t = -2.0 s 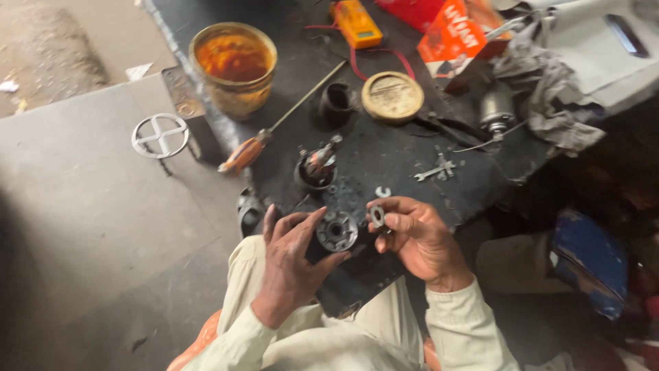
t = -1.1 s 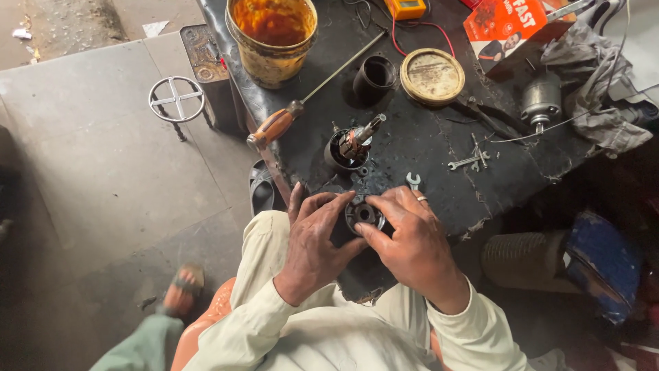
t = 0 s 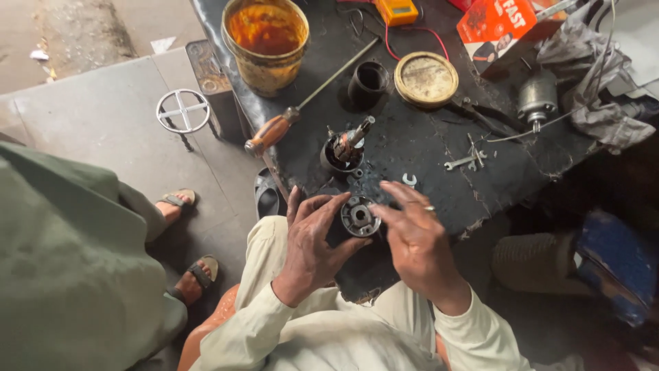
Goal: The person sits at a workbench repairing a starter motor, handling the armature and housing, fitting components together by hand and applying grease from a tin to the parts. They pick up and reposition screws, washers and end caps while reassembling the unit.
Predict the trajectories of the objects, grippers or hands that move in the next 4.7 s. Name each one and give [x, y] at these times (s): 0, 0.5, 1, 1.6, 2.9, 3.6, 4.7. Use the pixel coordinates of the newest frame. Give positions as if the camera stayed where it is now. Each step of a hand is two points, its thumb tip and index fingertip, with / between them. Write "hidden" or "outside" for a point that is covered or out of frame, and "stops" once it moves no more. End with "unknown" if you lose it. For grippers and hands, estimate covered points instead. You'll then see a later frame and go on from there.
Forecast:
round cream grease tin lid: [425, 78] [425, 78] [425, 78] [425, 78] [425, 78] [425, 78] [476, 61]
left hand: [364, 244]/[347, 194] [350, 192]/[322, 137] [352, 186]/[322, 128] [348, 187]/[337, 133] [346, 189]/[334, 138] [345, 186]/[336, 134] [351, 181]/[342, 131]
right hand: [391, 227]/[370, 209] [357, 236]/[366, 199] [388, 177]/[401, 132] [400, 161]/[416, 157] [398, 164]/[401, 149] [396, 154]/[417, 157] [521, 64]/[523, 54]

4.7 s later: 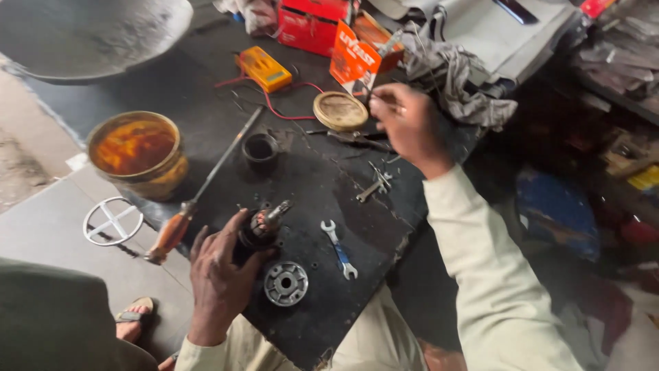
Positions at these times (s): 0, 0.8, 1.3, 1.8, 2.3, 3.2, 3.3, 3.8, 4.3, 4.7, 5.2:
round silver end cap: [285, 283] [285, 283] [285, 283] [336, 204] [333, 198] [328, 188] stops
dark cylindrical motor housing: [261, 153] [261, 153] [261, 153] [261, 153] [261, 153] [381, 202] [362, 219] [382, 255] [390, 219] [389, 208] [398, 208]
left hand: [271, 252]/[243, 211] [264, 247]/[234, 205] [263, 248]/[231, 208] [273, 251]/[240, 211] [272, 248]/[241, 210] [282, 249]/[237, 205] [281, 249]/[235, 205] [278, 249]/[231, 206] [275, 249]/[226, 205] [264, 254]/[220, 204] [274, 256]/[229, 200]
right hand: [374, 103]/[373, 95] [342, 251]/[344, 241] [293, 307]/[299, 257] [321, 225]/[342, 182] [294, 176]/[314, 132] [405, 179]/[359, 180] [397, 201]/[358, 193] [409, 273]/[381, 226] [421, 212]/[385, 198] [405, 211]/[395, 187] [433, 206]/[402, 198]

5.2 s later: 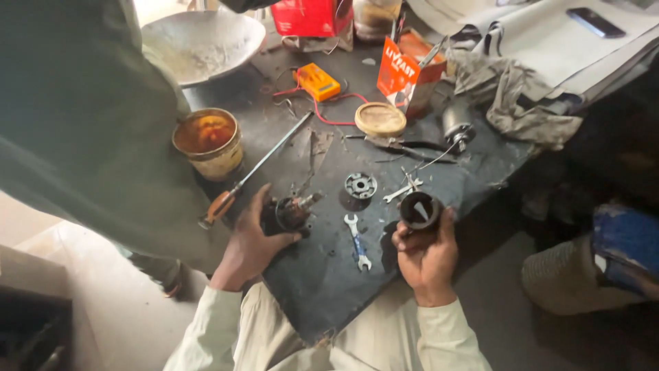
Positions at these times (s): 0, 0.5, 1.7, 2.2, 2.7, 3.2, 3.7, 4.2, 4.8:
motor armature with shaft and end bracket: [289, 212] [303, 207] [301, 242] [297, 249] [297, 251] [290, 248] [287, 252] stops
dark cylindrical motor housing: [420, 211] [397, 193] [369, 206] [369, 206] [369, 206] [377, 206] [403, 228] stops
left hand: [297, 237]/[268, 185] [309, 229]/[283, 193] [309, 256]/[296, 225] [316, 266]/[279, 219] [315, 262]/[285, 224] [302, 260]/[276, 224] [301, 270]/[273, 227] [295, 254]/[274, 229] [295, 259]/[255, 222]
right hand: [455, 213]/[424, 201] [417, 193]/[406, 173] [336, 238]/[334, 220] [327, 262]/[333, 252] [328, 262]/[338, 252] [366, 220]/[386, 191] [394, 243]/[408, 208] [411, 247]/[404, 217] [432, 231]/[406, 205]

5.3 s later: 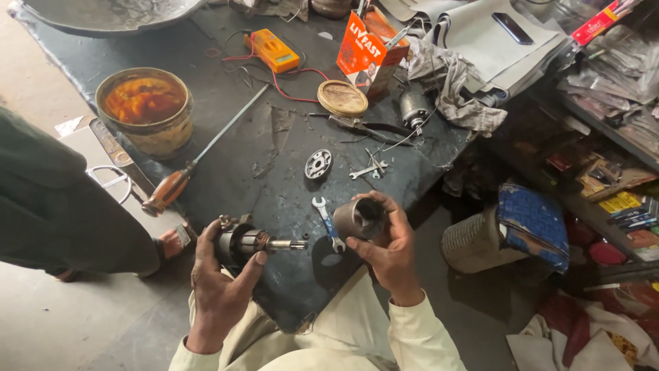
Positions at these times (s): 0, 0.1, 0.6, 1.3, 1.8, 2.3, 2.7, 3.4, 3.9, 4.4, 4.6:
motor armature with shaft and end bracket: [245, 241] [244, 241] [246, 240] [242, 245] [245, 248] [238, 248] [241, 247] [241, 249] [240, 253] [244, 261] [246, 256]
dark cylindrical motor housing: [359, 220] [360, 220] [356, 217] [336, 244] [336, 247] [318, 253] [289, 235] [278, 233] [312, 275] [291, 272] [289, 271]
left hand: [262, 254]/[222, 219] [262, 254]/[225, 221] [263, 251]/[223, 219] [257, 262]/[212, 216] [259, 265]/[209, 223] [252, 265]/[208, 233] [252, 264]/[207, 226] [255, 268]/[206, 219] [255, 271]/[221, 227] [262, 280]/[228, 226] [260, 274]/[230, 225]
right hand: [349, 242]/[370, 196] [349, 243]/[367, 198] [347, 242]/[369, 198] [332, 270]/[343, 214] [316, 264]/[339, 231] [300, 266]/[315, 233] [286, 260]/[253, 226] [275, 256]/[248, 218] [294, 305]/[315, 245] [276, 296]/[292, 249] [278, 294]/[298, 245]

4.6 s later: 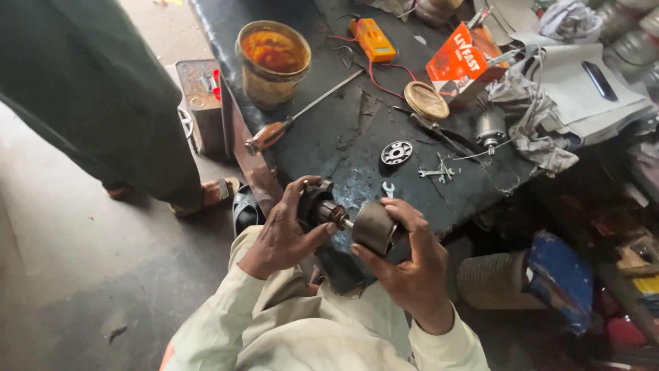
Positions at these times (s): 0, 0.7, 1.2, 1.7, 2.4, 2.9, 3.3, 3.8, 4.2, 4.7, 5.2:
motor armature with shaft and end bracket: [324, 209] [323, 198] [318, 201] [313, 195] [310, 197] [315, 199] [320, 204] [323, 213] [333, 210] [352, 202] [359, 203]
dark cylindrical motor housing: [374, 228] [380, 226] [358, 220] [352, 213] [342, 207] [342, 206] [354, 209] [354, 220] [359, 216] [353, 204] [360, 203]
left hand: [334, 229]/[317, 178] [332, 215]/[314, 173] [330, 216]/[308, 179] [323, 212]/[306, 176] [316, 205]/[304, 173] [291, 181]/[311, 172] [281, 184]/[309, 164] [291, 185]/[329, 171] [339, 193]/[346, 174] [373, 197]/[327, 157] [389, 213]/[336, 146]
right hand: [355, 247]/[392, 207] [355, 246]/[391, 203] [339, 236]/[371, 195] [329, 230]/[358, 189] [322, 221]/[346, 180] [322, 225]/[364, 173] [335, 231]/[365, 183] [337, 241]/[361, 191] [341, 234]/[363, 185] [340, 218]/[361, 187] [348, 220]/[367, 190]

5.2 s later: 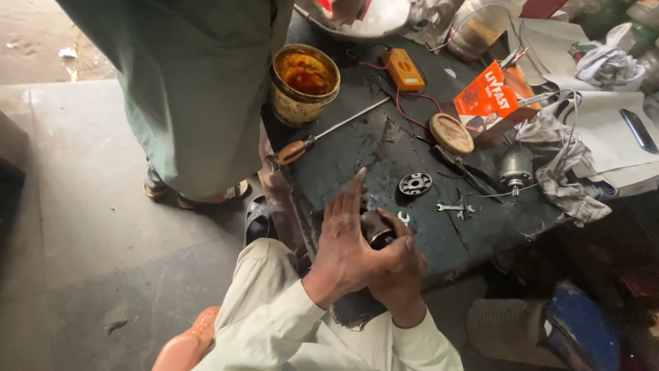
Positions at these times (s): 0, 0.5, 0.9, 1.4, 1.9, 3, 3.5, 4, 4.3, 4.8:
dark cylindrical motor housing: [376, 231] [373, 231] [374, 241] [374, 241] [375, 239] [371, 232] [374, 231] [374, 227] [392, 225] [396, 224]
left hand: [405, 246]/[360, 171] [404, 252]/[353, 171] [405, 283]/[345, 184] [407, 285]/[346, 192] [408, 292]/[350, 192] [405, 291]/[348, 186] [409, 289]/[355, 186] [405, 280]/[346, 180] [364, 230]/[361, 195] [356, 210]/[384, 212]
right hand: [362, 246]/[385, 219] [361, 245]/[386, 213] [356, 261]/[389, 221] [361, 259]/[390, 221] [369, 258]/[394, 226] [364, 262]/[384, 222] [360, 259]/[391, 219] [357, 254]/[390, 211] [394, 244]/[399, 207] [423, 200]/[396, 196]

